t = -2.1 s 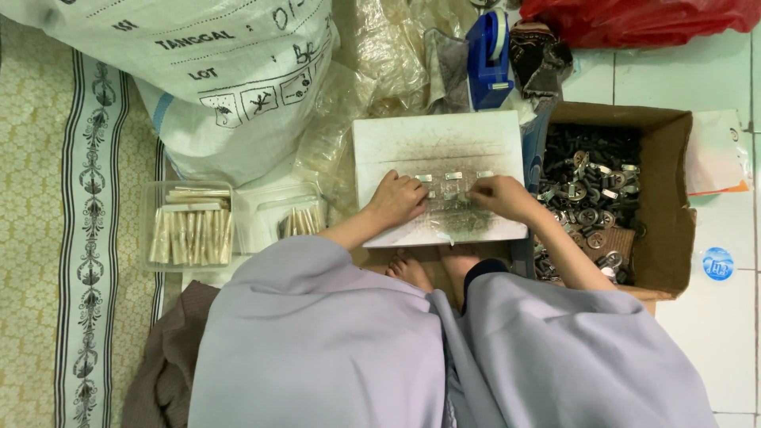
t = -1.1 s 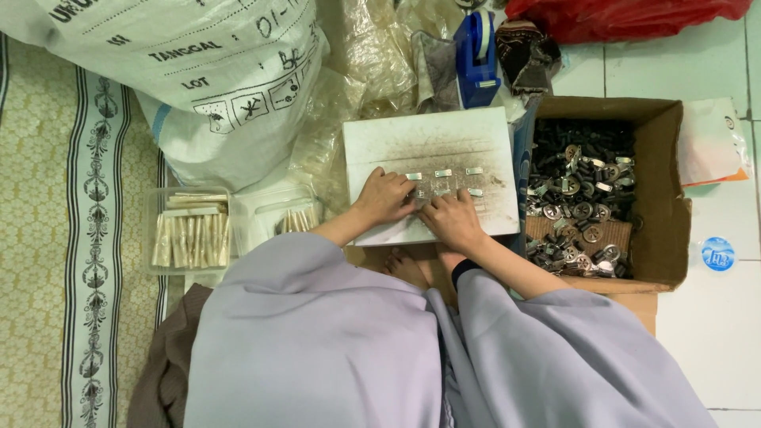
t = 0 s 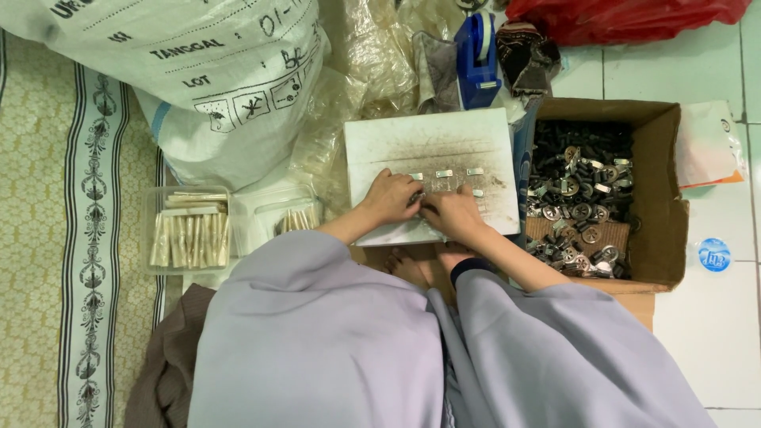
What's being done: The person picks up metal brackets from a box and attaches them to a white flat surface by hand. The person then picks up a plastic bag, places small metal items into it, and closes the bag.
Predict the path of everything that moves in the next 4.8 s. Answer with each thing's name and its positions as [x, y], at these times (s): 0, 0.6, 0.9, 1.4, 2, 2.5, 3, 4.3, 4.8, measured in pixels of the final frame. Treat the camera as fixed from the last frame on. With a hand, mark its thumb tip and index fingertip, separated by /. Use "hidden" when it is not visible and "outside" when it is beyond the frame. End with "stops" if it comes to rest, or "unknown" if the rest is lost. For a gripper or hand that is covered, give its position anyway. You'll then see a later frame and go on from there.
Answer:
left hand: [420, 202]/[420, 189] [516, 204]/[525, 194] [515, 224]/[512, 220] [504, 222]/[500, 207] [506, 215]/[498, 200] [505, 216]/[503, 210] [507, 217]/[504, 205] [541, 162]/[532, 167] [546, 177]/[541, 171]
right hand: [426, 213]/[427, 208] [537, 174]/[539, 169] [518, 206]/[518, 204] [519, 215]/[524, 203] [543, 197]/[543, 194] [505, 212]/[518, 204] [513, 209]/[516, 199] [558, 172]/[561, 165] [556, 167]/[559, 158]

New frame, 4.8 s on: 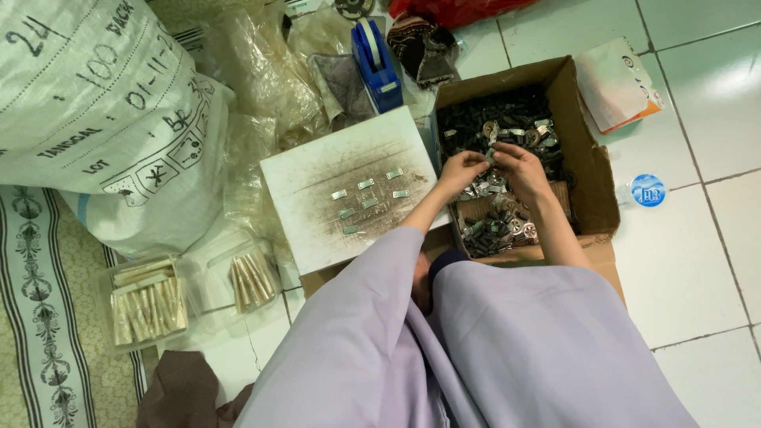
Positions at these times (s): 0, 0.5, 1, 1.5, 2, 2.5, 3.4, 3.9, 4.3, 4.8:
small metal bracket: [489, 156] [489, 150] [488, 153] [480, 153] [382, 209] [383, 221] [385, 222] [384, 224] [379, 228] [379, 228]
small metal bracket: [350, 229] [350, 229] [350, 229] hidden hidden hidden hidden [367, 229] [370, 235] [359, 236]
left hand: [490, 163]/[485, 157] [488, 154]/[482, 152] [485, 157]/[485, 152] [480, 152]/[478, 151] [386, 203]/[390, 205] [394, 224]/[390, 221] [366, 241]/[365, 218] [369, 232]/[366, 222] [382, 234]/[373, 218] [483, 189]/[483, 181]
right hand: [493, 152]/[495, 143] [490, 156]/[497, 141] [494, 163]/[493, 140] [483, 154]/[484, 145] [396, 208]/[388, 204] [397, 223]/[395, 217] [399, 225]/[394, 213] [399, 226]/[394, 214] [399, 218]/[395, 203] [484, 174]/[487, 173]

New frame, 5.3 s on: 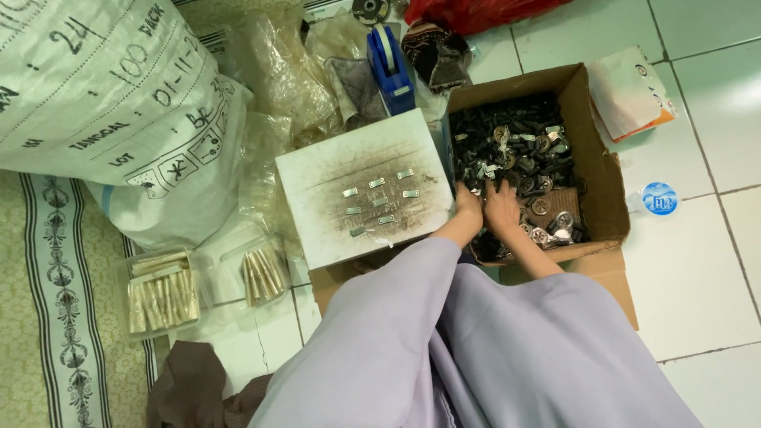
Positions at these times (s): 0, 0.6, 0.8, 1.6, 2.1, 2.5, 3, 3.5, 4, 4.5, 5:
small metal bracket: hidden [498, 179] [501, 166] [495, 157] [469, 160] [407, 201] [409, 208] [412, 205] stops
left hand: [476, 203]/[475, 201] [489, 195]/[491, 182] [495, 166]/[494, 155] [491, 160]/[488, 153] [474, 169]/[470, 162] [415, 209]/[416, 202] [418, 216]/[416, 204] [488, 195]/[491, 184] [473, 202]/[470, 197] [474, 202]/[472, 192] [492, 160]/[490, 156]
right hand: [480, 197]/[488, 181] [501, 180]/[498, 173] [501, 165]/[505, 157] [497, 159]/[498, 149] [470, 164]/[472, 153] [421, 203]/[418, 197] [425, 209]/[424, 201] [484, 174]/[490, 171] [488, 193]/[486, 179] [493, 184]/[488, 181] [499, 155]/[504, 147]

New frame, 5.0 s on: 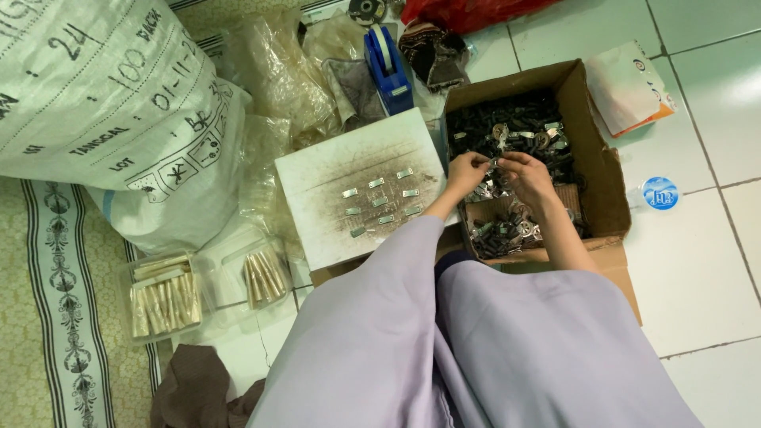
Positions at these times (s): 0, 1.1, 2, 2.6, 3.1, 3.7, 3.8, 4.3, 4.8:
small metal bracket: [492, 162] [493, 145] [492, 152] [371, 182] [343, 211] [335, 217] stops
left hand: [491, 164]/[489, 160] [489, 148]/[490, 154] [490, 150]/[491, 152] [389, 174]/[389, 170] [367, 206]/[365, 206] [355, 201]/[348, 197] [332, 190]/[328, 185] [317, 207]/[310, 201] [305, 201]/[310, 201]
right hand: [498, 160]/[503, 152] [497, 151]/[500, 141] [498, 146]/[499, 144] [396, 169]/[394, 162] [373, 203]/[371, 201] [367, 198]/[365, 191] [367, 191]/[364, 184] [348, 197]/[342, 189] [351, 195]/[346, 186]

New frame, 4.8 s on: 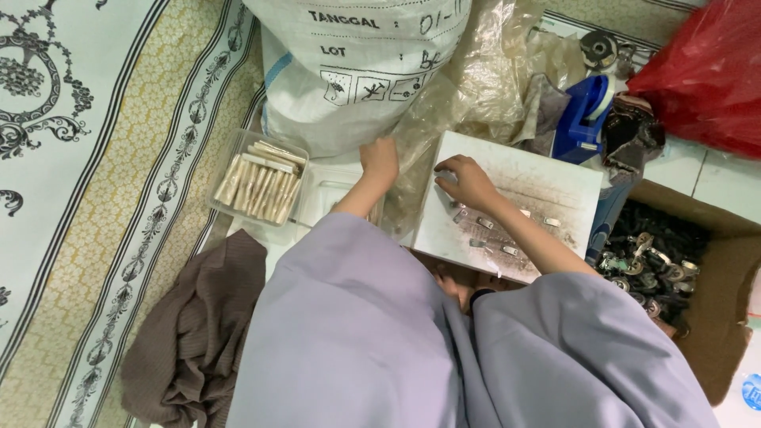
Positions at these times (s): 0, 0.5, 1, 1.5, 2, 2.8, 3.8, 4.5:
clear plastic bag: [402, 140] [476, 125] [492, 120] [474, 113] [462, 134] [469, 136] [496, 132] [495, 129]
small metal bracket: [458, 199] [458, 199] [458, 199] [458, 199] [456, 199] [487, 178] [525, 168] [531, 151]
left hand: [385, 157]/[388, 160] [471, 131]/[481, 122] [497, 135]/[468, 131] [455, 114]/[446, 109] [462, 157]/[466, 150] [461, 151]/[467, 142] [491, 153]/[490, 141] [487, 143]/[488, 134]
right hand: [437, 181]/[436, 170] [482, 150]/[484, 136] [499, 150]/[503, 145] [495, 156]/[497, 143] [452, 206]/[447, 201] [473, 186]/[473, 178] [486, 172]/[490, 173] [496, 157]/[505, 159]

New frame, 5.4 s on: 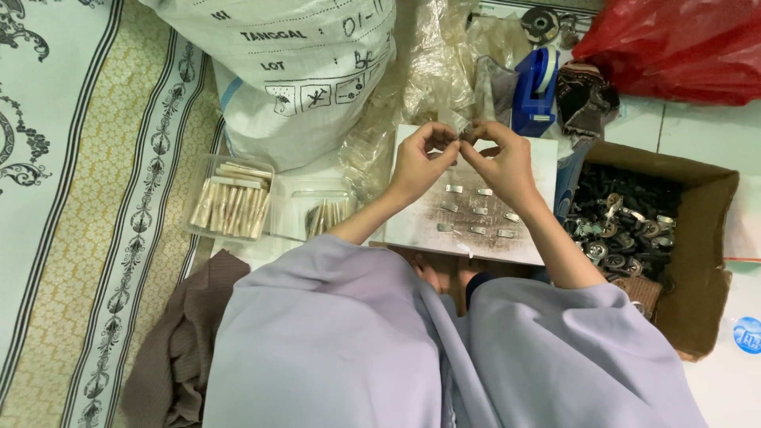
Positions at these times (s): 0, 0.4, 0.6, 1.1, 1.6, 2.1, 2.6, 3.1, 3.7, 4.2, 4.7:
clear plastic bag: [458, 126] [462, 125] [458, 125] [447, 135] [419, 125] [455, 161] [458, 165] [409, 125] [470, 175] [464, 177] [451, 151]
small metal bracket: [453, 188] [453, 188] [453, 188] [453, 188] [453, 187] [481, 157] [465, 156] hidden hidden hidden hidden
small metal bracket: [449, 207] [449, 207] [449, 207] [449, 207] [449, 207] [449, 207] [449, 207] [448, 204] [458, 182] [470, 155] hidden
left hand: [458, 143]/[456, 134] [445, 132]/[441, 124] [448, 135]/[445, 127] [434, 125]/[431, 120] [443, 119]/[442, 107] [455, 159]/[455, 151] [462, 155]/[463, 148] [405, 104]/[404, 101] [466, 163]/[466, 156] [471, 164]/[469, 157] [442, 130]/[441, 124]
right hand: [458, 144]/[465, 143] [484, 132]/[489, 139] [455, 148]/[466, 148] [455, 144]/[463, 122] [456, 196]/[456, 186] [477, 163]/[481, 155] [469, 159]/[464, 155] [446, 213]/[441, 201] [459, 207]/[461, 199] [469, 155]/[478, 151] [496, 148]/[498, 131]

